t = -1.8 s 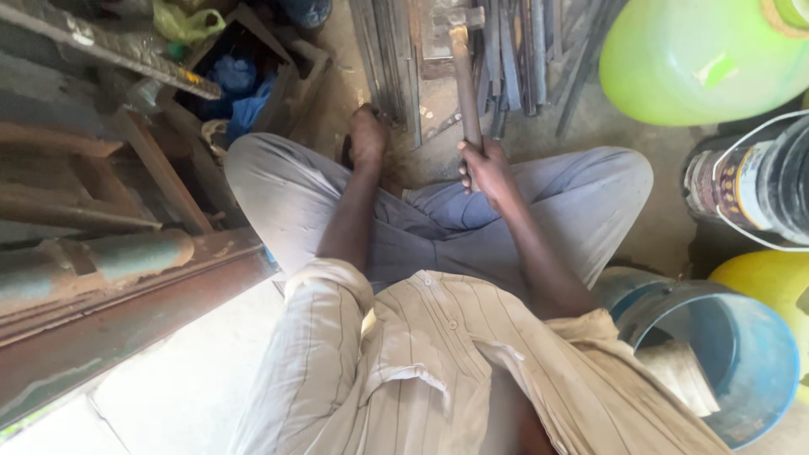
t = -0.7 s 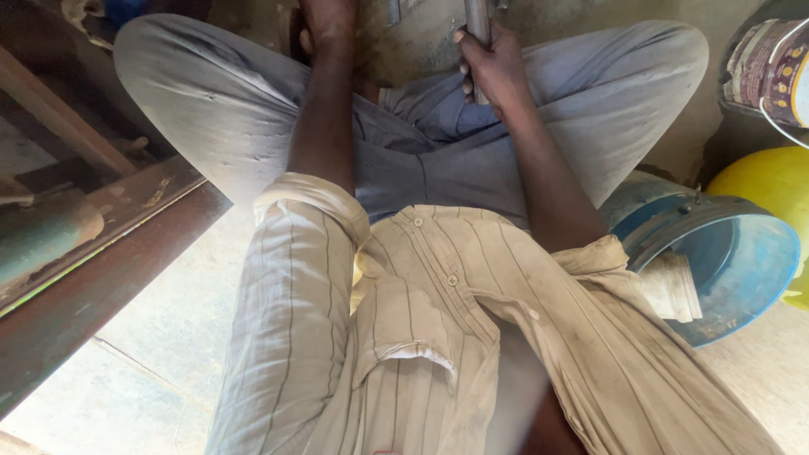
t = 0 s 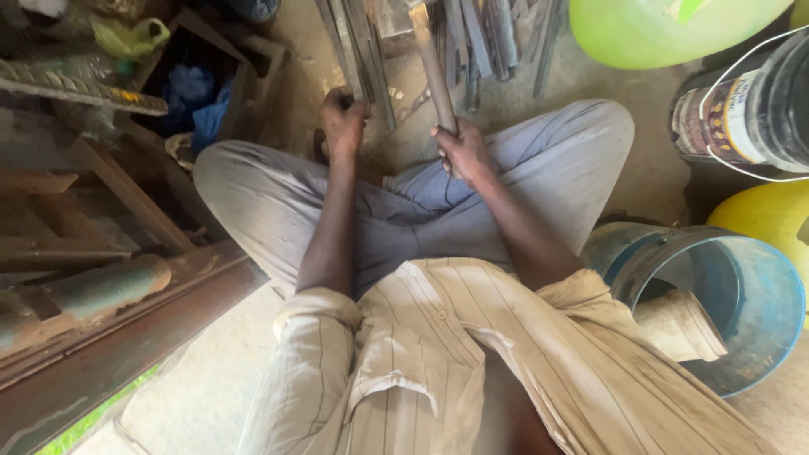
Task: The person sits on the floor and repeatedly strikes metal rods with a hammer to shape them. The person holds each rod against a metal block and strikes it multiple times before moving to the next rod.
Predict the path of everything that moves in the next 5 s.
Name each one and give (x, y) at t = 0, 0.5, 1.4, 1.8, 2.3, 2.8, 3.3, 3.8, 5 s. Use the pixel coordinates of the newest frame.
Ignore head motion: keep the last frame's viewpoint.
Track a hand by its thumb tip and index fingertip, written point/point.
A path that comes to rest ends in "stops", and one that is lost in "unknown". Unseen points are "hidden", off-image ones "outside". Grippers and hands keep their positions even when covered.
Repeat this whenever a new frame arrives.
wooden-handled hammer: (435, 70) (471, 4) outside outside outside outside outside (445, 35) (455, 4)
flat metal strip: (346, 44) (387, 34) (390, 52) (388, 54) (386, 54) (384, 52) (388, 45) (394, 44) (386, 35)
left hand: (361, 103)/(358, 95) (398, 108)/(395, 103) (398, 110)/(408, 125) (396, 118)/(406, 131) (392, 117)/(403, 133) (393, 118)/(403, 135) (394, 116)/(404, 134) (400, 123)/(397, 129) (392, 113)/(389, 126)
right hand: (436, 130)/(442, 134) (465, 90)/(470, 83) (432, 23)/(451, 6) (444, 15)/(457, 3) (437, 14)/(456, 4) (446, 41)/(460, 36) (443, 65)/(460, 57) (449, 99)/(458, 100) (459, 90)/(471, 82)

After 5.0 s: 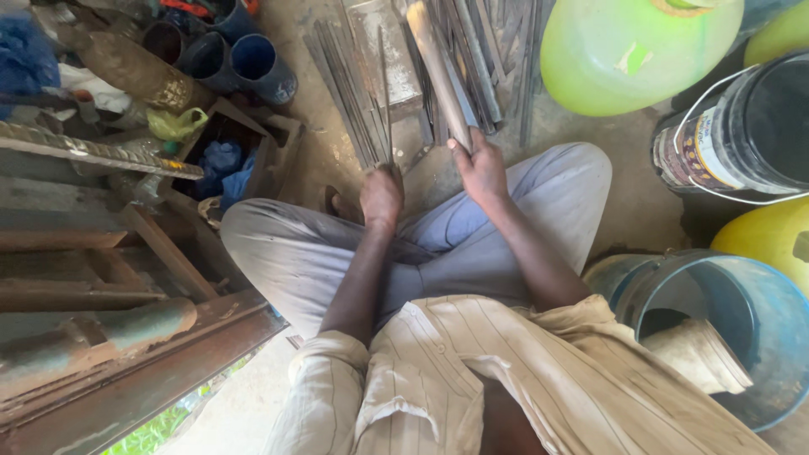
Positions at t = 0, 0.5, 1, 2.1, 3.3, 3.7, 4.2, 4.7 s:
wooden-handled hammer: (439, 73) (557, 13) (488, 30) (474, 105) (418, 80) (432, 114) (427, 115) (435, 76)
flat metal strip: (386, 104) (391, 106) (394, 96) (412, 88) (380, 83) (388, 88) (390, 78) (386, 98)
left hand: (396, 167)/(395, 179) (396, 179)/(395, 188) (398, 167)/(403, 176) (389, 111)/(441, 122) (401, 129)/(404, 139) (398, 124)/(413, 131) (376, 93)/(415, 108) (402, 167)/(404, 178)
right hand: (451, 141)/(461, 134) (472, 24)/(484, 6) (478, 81)/(488, 72) (469, 161)/(466, 171) (438, 137)/(450, 134) (447, 164)/(448, 175) (444, 161)/(440, 176) (447, 145)/(455, 140)

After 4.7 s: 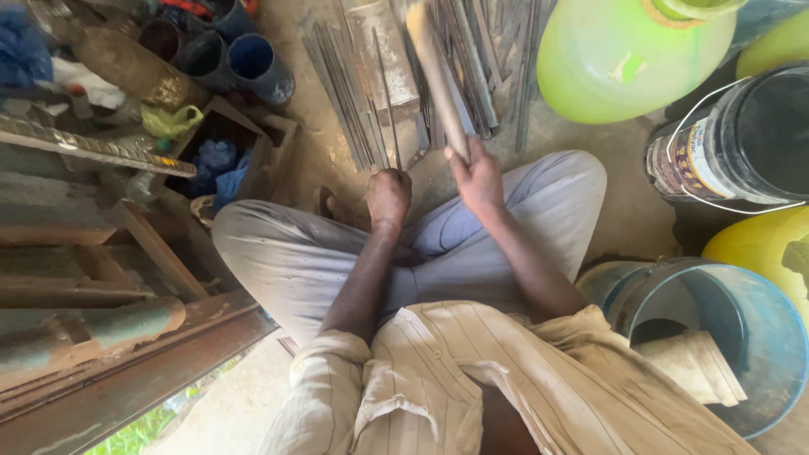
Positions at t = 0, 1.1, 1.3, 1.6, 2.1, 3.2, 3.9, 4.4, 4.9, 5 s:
wooden-handled hammer: (437, 82) (443, 107) (451, 112) (446, 114) (444, 107) (453, 112) (445, 117) (447, 118) (442, 107) (441, 93)
flat metal strip: (388, 104) (400, 108) (409, 96) (410, 91) (400, 96) (380, 83) (372, 140) (425, 110) (395, 136) (404, 158)
left hand: (403, 172)/(404, 183) (406, 144)/(424, 151) (404, 117)/(433, 131) (393, 103)/(433, 117) (415, 130)/(426, 139) (378, 148)/(370, 143) (383, 146)/(374, 146) (408, 164)/(410, 164) (402, 182)/(408, 188) (409, 191)/(415, 196)
right hand: (448, 151)/(456, 146) (455, 157)/(456, 170) (458, 163)/(457, 174) (453, 164)/(454, 176) (451, 164)/(454, 172) (459, 163)/(460, 172) (454, 169)/(456, 176) (457, 170)/(460, 180) (453, 165)/(456, 171) (450, 158)/(455, 161)

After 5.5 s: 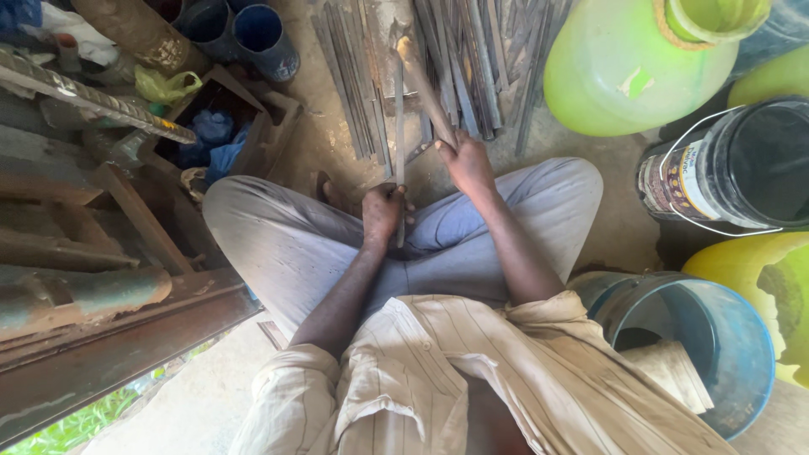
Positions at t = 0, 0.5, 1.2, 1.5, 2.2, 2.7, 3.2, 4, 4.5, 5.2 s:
wooden-handled hammer: (427, 94) (428, 92) (443, 112) (444, 111) (443, 112) (450, 105) (469, 32) (446, 43) (463, 81) (445, 107)
flat metal strip: (399, 149) (398, 149) (409, 98) (400, 85) (407, 65) (398, 82) (393, 61) (392, 82) (401, 84) (416, 68)
left hand: (402, 187)/(406, 192) (401, 188)/(404, 192) (414, 141)/(419, 131) (400, 122)/(416, 110) (393, 86)/(425, 94) (410, 144)/(418, 155) (398, 120)/(397, 128) (392, 152)/(393, 159) (398, 151)/(400, 160) (400, 89)/(436, 106)
right hand: (437, 138)/(448, 136) (440, 142)/(450, 143) (450, 163)/(459, 164) (450, 163)/(459, 164) (450, 164)/(457, 165) (451, 160)/(459, 162) (449, 102)/(465, 91) (444, 102)/(463, 89) (465, 148)/(470, 151) (451, 163)/(452, 174)

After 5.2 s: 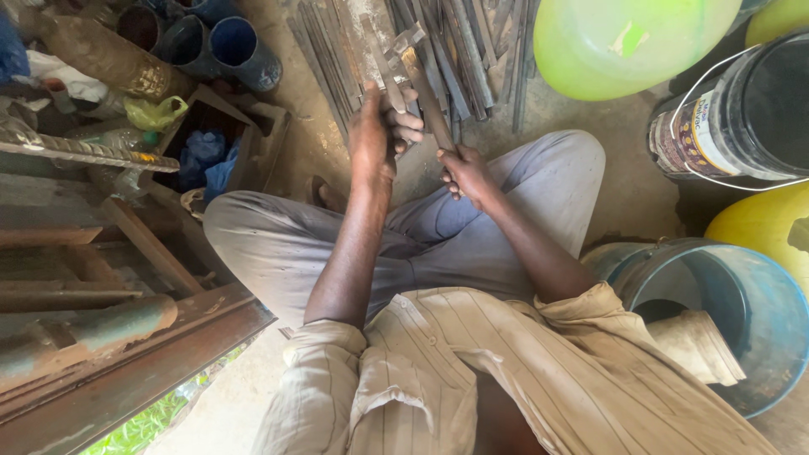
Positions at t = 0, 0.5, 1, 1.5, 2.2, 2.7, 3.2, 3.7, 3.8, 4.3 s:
wooden-handled hammer: (425, 95) (425, 97) (424, 96) (421, 90) (399, 59) (401, 51) (421, 88) (418, 88) stops
flat metal strip: (382, 61) (381, 58) (375, 57) (385, 103) (389, 118) (382, 117) (375, 96) (374, 76) (375, 72) (385, 115)
left hand: (369, 85)/(410, 97) (359, 75)/(413, 88) (375, 91)/(396, 102) (397, 149)/(411, 160) (405, 165)/(406, 180) (400, 172)/(407, 190) (381, 133)/(398, 150) (372, 98)/(399, 116) (367, 95)/(403, 109) (398, 155)/(408, 165)
right hand: (439, 152)/(441, 162) (438, 152)/(440, 161) (438, 151)/(441, 162) (436, 151)/(443, 156) (418, 117)/(431, 109) (418, 108)/(431, 104) (435, 149)/(442, 156) stops

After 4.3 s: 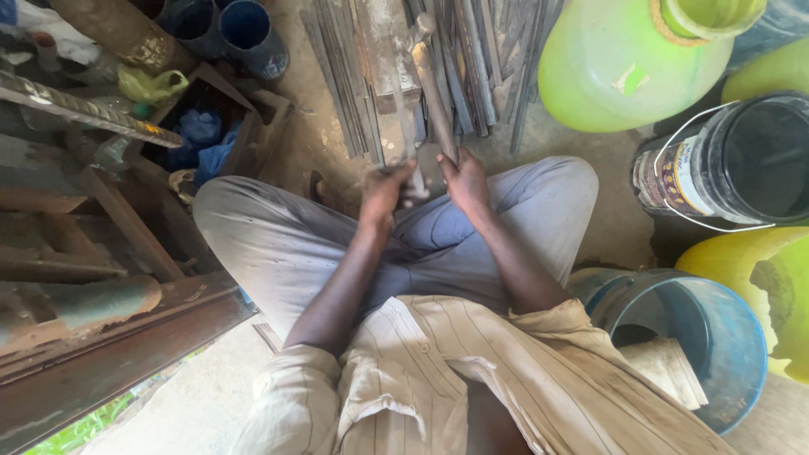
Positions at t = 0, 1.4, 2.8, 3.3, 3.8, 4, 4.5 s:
wooden-handled hammer: (432, 96) (453, 89) (426, 165) (434, 182) (439, 159) stops
flat metal strip: (403, 116) (398, 116) (401, 100) (359, 160) (362, 200) (376, 164) (432, 137)
left hand: (410, 158)/(418, 169) (396, 157)/(413, 172) (417, 151)/(421, 153) (317, 202)/(324, 211) (253, 180)/(290, 204) (289, 154)/(320, 166) (442, 201)/(441, 204)
right hand: (439, 154)/(446, 162) (456, 148)/(457, 161) (432, 196)/(438, 209) (435, 187)/(458, 149) (429, 209)/(440, 197) (438, 209)/(448, 203) (450, 184)/(447, 177)

